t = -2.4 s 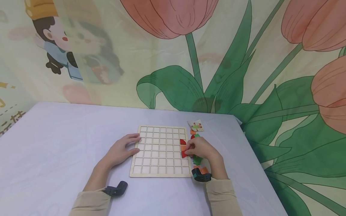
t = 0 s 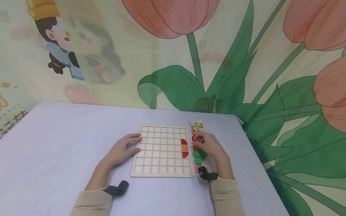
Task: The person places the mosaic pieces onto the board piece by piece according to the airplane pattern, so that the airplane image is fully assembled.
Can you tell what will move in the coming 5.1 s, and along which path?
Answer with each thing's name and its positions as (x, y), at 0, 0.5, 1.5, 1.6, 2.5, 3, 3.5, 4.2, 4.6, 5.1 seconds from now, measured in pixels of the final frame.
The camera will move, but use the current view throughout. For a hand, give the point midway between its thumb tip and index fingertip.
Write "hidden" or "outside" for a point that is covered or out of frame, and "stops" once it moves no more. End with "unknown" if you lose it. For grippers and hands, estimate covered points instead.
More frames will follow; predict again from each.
orange square tile: (194, 132) (194, 132) (195, 137) (195, 137) (196, 137) (196, 138) (195, 138) (190, 138) (189, 136) (184, 134)
right hand: (192, 143) (199, 135) (196, 138) (195, 139) (195, 138) (195, 137) (195, 137) (190, 137) (190, 135) (184, 133)

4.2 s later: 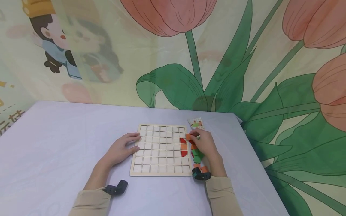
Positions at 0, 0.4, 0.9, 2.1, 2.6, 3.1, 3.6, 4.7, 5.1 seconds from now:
orange square tile: (189, 137) (189, 135) (183, 133) (181, 152) (178, 153) stops
right hand: (189, 136) (189, 134) (183, 132) (181, 150) (179, 152) (178, 153) stops

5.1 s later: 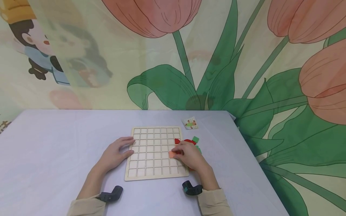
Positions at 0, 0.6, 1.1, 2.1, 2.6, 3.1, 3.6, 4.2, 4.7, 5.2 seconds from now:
right hand: (171, 155) (172, 154) (173, 156) (189, 148) (195, 150) (191, 149) stops

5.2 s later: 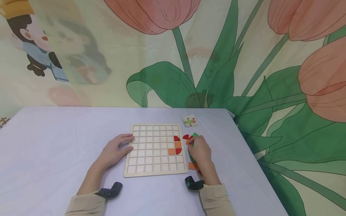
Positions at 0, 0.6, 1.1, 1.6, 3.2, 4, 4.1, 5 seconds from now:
orange square tile: (188, 142) (189, 142) (187, 142) (186, 140) (173, 144) stops
right hand: (188, 146) (189, 144) (187, 144) (187, 141) (174, 144) stops

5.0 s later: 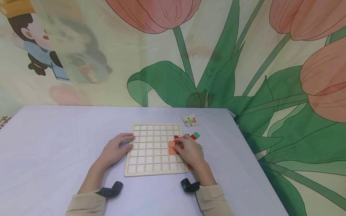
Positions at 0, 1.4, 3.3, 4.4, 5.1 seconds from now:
right hand: (173, 145) (173, 144) (172, 145) (172, 145) (181, 142)

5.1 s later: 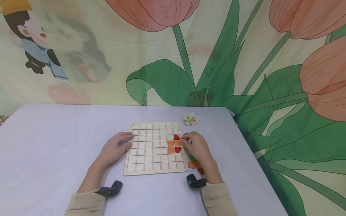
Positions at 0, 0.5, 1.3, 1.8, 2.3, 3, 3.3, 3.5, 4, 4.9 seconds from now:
green square tile: hidden (190, 148) (190, 148) (190, 148) (188, 147) (187, 144) (183, 142) (179, 142) (171, 144) (166, 145)
right hand: (180, 141) (188, 141) (187, 147) (187, 148) (185, 147) (184, 143) (181, 140) (178, 140) (171, 143) (166, 146)

